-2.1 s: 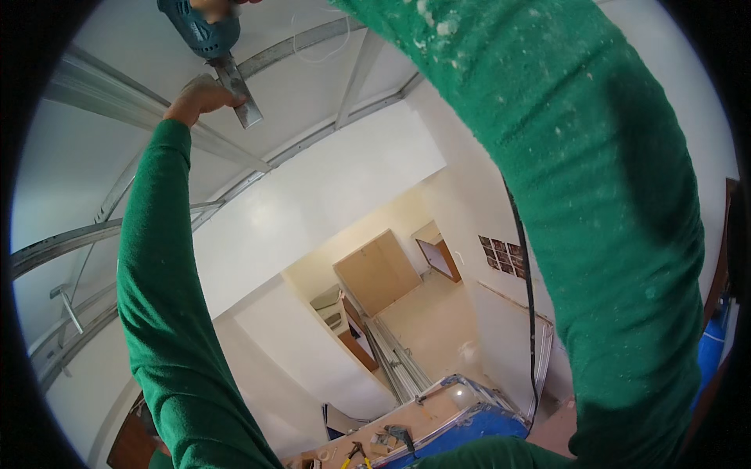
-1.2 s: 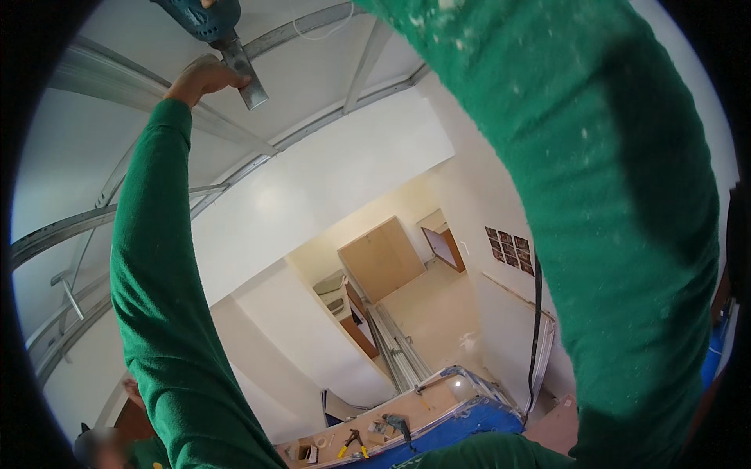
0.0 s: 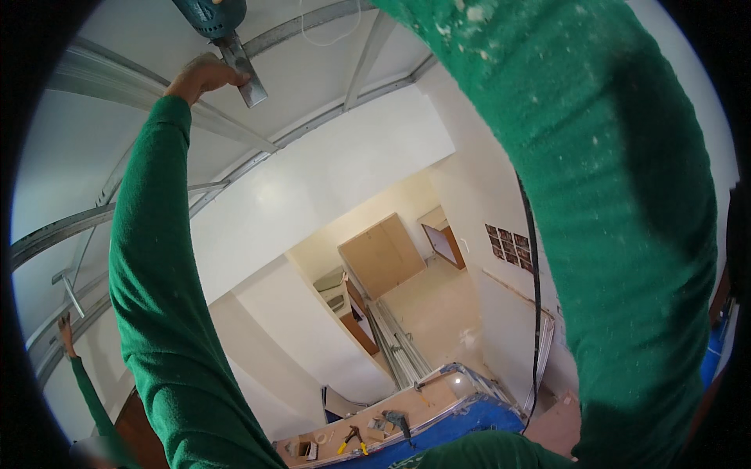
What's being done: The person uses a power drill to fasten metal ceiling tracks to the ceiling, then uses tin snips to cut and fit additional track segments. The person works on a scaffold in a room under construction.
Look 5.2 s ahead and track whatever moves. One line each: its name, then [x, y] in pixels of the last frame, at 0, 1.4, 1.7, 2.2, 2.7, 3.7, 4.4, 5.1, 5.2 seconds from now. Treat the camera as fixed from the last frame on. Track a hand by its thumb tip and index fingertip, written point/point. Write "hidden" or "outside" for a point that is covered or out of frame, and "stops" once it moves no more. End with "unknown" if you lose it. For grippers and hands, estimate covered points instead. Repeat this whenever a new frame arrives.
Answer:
teal corded power drill: [212, 14] [214, 17] [210, 16] [212, 20] [212, 18] [209, 38] [229, 39] stops
right hand: outside outside outside outside outside [232, 6]/[235, 1] [249, 4]/outside [242, 16]/[259, 9] [239, 8]/[256, 3]

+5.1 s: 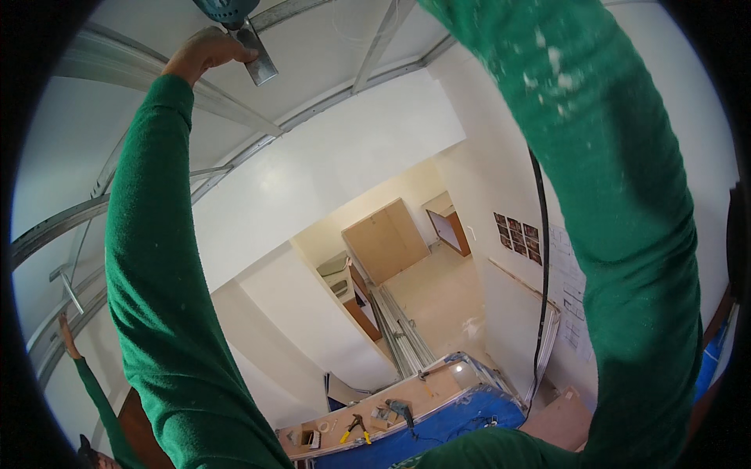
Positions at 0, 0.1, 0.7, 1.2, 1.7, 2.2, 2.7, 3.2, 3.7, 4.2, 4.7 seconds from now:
teal corded power drill: [228, 9] [231, 6] outside outside outside outside outside outside outside [227, 3] [229, 20]

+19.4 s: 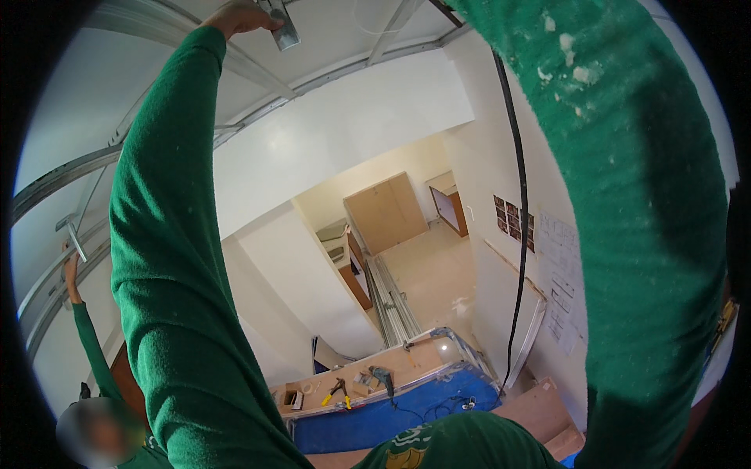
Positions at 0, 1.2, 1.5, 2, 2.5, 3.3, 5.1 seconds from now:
teal corded power drill: hidden hidden outside hidden hidden outside [495, 205]
left hand: [274, 30]/[248, 23] [274, 34]/[257, 18] [274, 32]/[260, 18] [277, 29]/[256, 22] [277, 27]/[250, 19] [276, 24]/[264, 13] unknown
right hand: outside outside outside outside outside outside [487, 237]/[497, 210]

